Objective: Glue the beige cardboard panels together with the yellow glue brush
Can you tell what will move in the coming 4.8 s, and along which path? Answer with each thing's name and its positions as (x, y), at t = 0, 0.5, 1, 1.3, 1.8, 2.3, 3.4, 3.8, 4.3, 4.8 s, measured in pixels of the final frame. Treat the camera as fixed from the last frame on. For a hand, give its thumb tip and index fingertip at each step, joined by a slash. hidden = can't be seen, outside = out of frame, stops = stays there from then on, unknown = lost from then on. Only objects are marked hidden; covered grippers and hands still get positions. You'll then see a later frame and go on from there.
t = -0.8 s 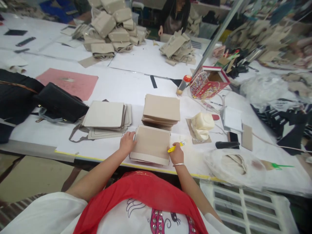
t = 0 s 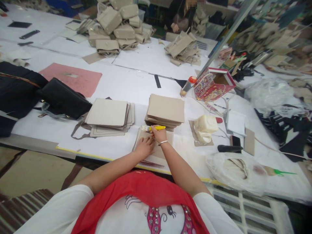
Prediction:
yellow glue brush: (156, 129) (214, 149) (191, 158) (199, 154) (188, 155) (178, 143) (174, 136) (173, 136) (175, 136) (170, 141)
thin white strip: hidden hidden hidden hidden (172, 147) (159, 137) (158, 132) stops
left hand: (154, 151)/(156, 143) (156, 154)/(157, 144) (159, 156)/(160, 145) (161, 156)/(161, 145) (173, 145)/(169, 145) (148, 134)/(147, 137) (144, 129)/(142, 134) (143, 129)/(142, 133) (143, 130)/(141, 133) (148, 139)/(147, 131)
right hand: (152, 125)/(152, 127) (210, 145)/(206, 143) (190, 159)/(191, 156) (197, 155)/(197, 151) (179, 158)/(183, 152) (173, 141)/(175, 139) (169, 135)/(172, 133) (169, 135)/(172, 133) (171, 135)/(175, 132) (168, 142)/(168, 136)

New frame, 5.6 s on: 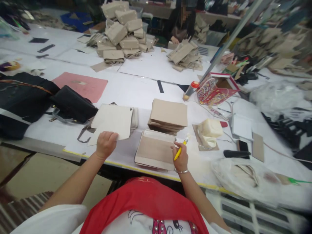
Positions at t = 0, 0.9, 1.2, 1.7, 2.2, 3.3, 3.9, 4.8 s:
yellow glue brush: (180, 151) (207, 127) (171, 107) (182, 101) (196, 119) (228, 142) (196, 139) (186, 156)
light grey bag panel: (112, 123) (160, 151) (160, 153) (160, 153) (160, 153) (160, 153) (160, 153) hidden
beige cardboard panel: (169, 112) (169, 112) (169, 112) (169, 112) (169, 112) (166, 124) (158, 118) (159, 149)
left hand: (116, 140)/(120, 137) (174, 156)/(175, 146) (177, 134)/(177, 122) (175, 132)/(177, 122) (174, 124)/(173, 122) (163, 132)/(164, 132) (155, 134)/(151, 134) (140, 152)/(140, 154)
right hand: (175, 148)/(178, 144) (209, 124)/(201, 121) (167, 105)/(167, 108) (181, 98)/(181, 102) (193, 119)/(191, 117) (224, 134)/(223, 129) (189, 136)/(193, 133) (179, 155)/(183, 152)

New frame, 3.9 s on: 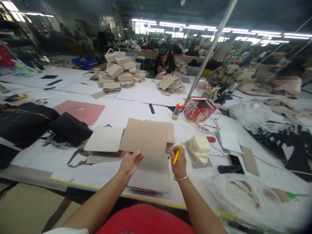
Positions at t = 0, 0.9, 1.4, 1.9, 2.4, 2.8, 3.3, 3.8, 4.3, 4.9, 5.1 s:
yellow glue brush: (178, 153) (175, 173) (173, 170) (172, 169) (171, 169) (171, 167) (170, 168) (171, 167) (172, 167) (162, 153) (148, 151)
beige cardboard panel: (144, 136) (149, 168) (149, 166) (148, 165) (148, 166) (150, 165) (148, 165) (149, 165) (148, 166) stops
left hand: (140, 151)/(138, 151) (130, 172)/(129, 174) (131, 169)/(130, 172) (132, 169)/(130, 173) (132, 169)/(130, 172) (131, 168)/(129, 172) (130, 169)/(129, 172) (131, 169)/(129, 173) (131, 168)/(127, 171) (153, 176)/(154, 169) (153, 176)/(154, 169)
right hand: (171, 151)/(175, 148) (168, 172)/(172, 169) (167, 168)/(171, 166) (167, 168)/(170, 166) (167, 168)/(170, 165) (166, 168)/(169, 164) (165, 168)/(168, 165) (166, 168)/(169, 165) (167, 167)/(171, 164) (159, 150)/(158, 151) (146, 148)/(145, 150)

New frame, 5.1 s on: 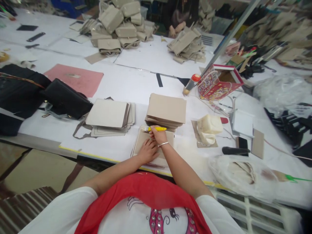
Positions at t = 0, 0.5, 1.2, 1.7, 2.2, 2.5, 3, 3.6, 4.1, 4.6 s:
yellow glue brush: (155, 129) (206, 149) (181, 155) (183, 154) (178, 139) (175, 136) (174, 135) (179, 135) (185, 142) (188, 146)
thin white strip: hidden hidden hidden (174, 151) (158, 135) (157, 132) stops
left hand: (159, 153)/(160, 147) (159, 154)/(161, 148) (160, 157)/(161, 148) (175, 151)/(175, 150) (146, 132)/(144, 135) (144, 129)/(142, 133) (144, 129)/(142, 132) (140, 128)/(137, 131) (110, 128)/(110, 118) (112, 133)/(115, 131)
right hand: (153, 126)/(152, 128) (202, 145)/(200, 144) (179, 155)/(178, 152) (178, 154)/(179, 151) (173, 138)/(176, 135) (170, 135)/(173, 132) (170, 134)/(174, 131) (172, 134)/(178, 131) (179, 140)/(185, 138) (181, 143)/(185, 141)

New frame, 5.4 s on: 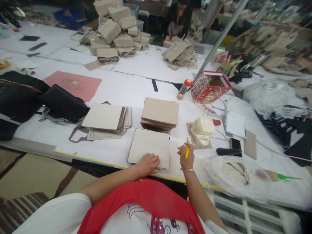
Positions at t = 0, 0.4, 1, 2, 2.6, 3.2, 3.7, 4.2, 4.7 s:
yellow glue brush: (187, 150) (195, 124) (157, 103) (186, 124) (180, 118) (188, 117) (198, 127) (194, 138) (197, 142)
light grey bag panel: (149, 148) (147, 140) stops
beige cardboard panel: (160, 110) (160, 110) (160, 110) (161, 114) (162, 116) (164, 114) (162, 139) (161, 140) (165, 134)
left hand: (158, 172)/(157, 164) (152, 167)/(156, 154) (164, 133)/(167, 123) (152, 123)/(152, 121) (147, 116)/(146, 111) (146, 109)/(146, 106) (137, 137)/(144, 131) (139, 137)/(149, 136) (141, 120)/(144, 118)
right hand: (184, 146)/(185, 144) (196, 120)/(191, 121) (156, 101)/(156, 103) (179, 123)/(182, 119) (177, 117)/(179, 114) (180, 114)/(186, 112) (189, 135)/(193, 129) (187, 137)/(191, 136) (188, 141)/(194, 139)

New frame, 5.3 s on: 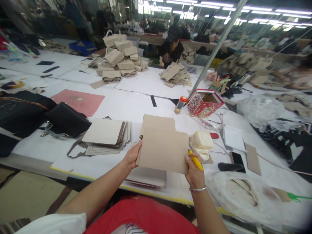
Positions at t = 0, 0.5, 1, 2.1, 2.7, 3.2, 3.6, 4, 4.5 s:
yellow glue brush: (194, 159) (207, 167) (227, 179) (159, 135) (184, 110) (151, 154) (162, 132) (164, 134) (164, 150)
beige cardboard panel: (164, 150) (161, 164) (192, 145) (124, 169) (128, 169) hidden hidden hidden hidden
beige cardboard panel: (158, 124) (158, 124) (158, 124) (158, 124) (159, 108) (138, 178) (134, 175) (134, 168) (134, 168)
beige cardboard panel: hidden hidden hidden hidden (155, 128) (155, 128) (155, 128) (156, 127) (154, 138)
left hand: (143, 140)/(150, 144) (142, 154)/(145, 150) (126, 152)/(127, 150) (112, 162)/(118, 157) (116, 162)/(121, 158) (126, 165)/(134, 167) (122, 172)/(128, 168) (122, 167)/(127, 164) (124, 164)/(128, 162)

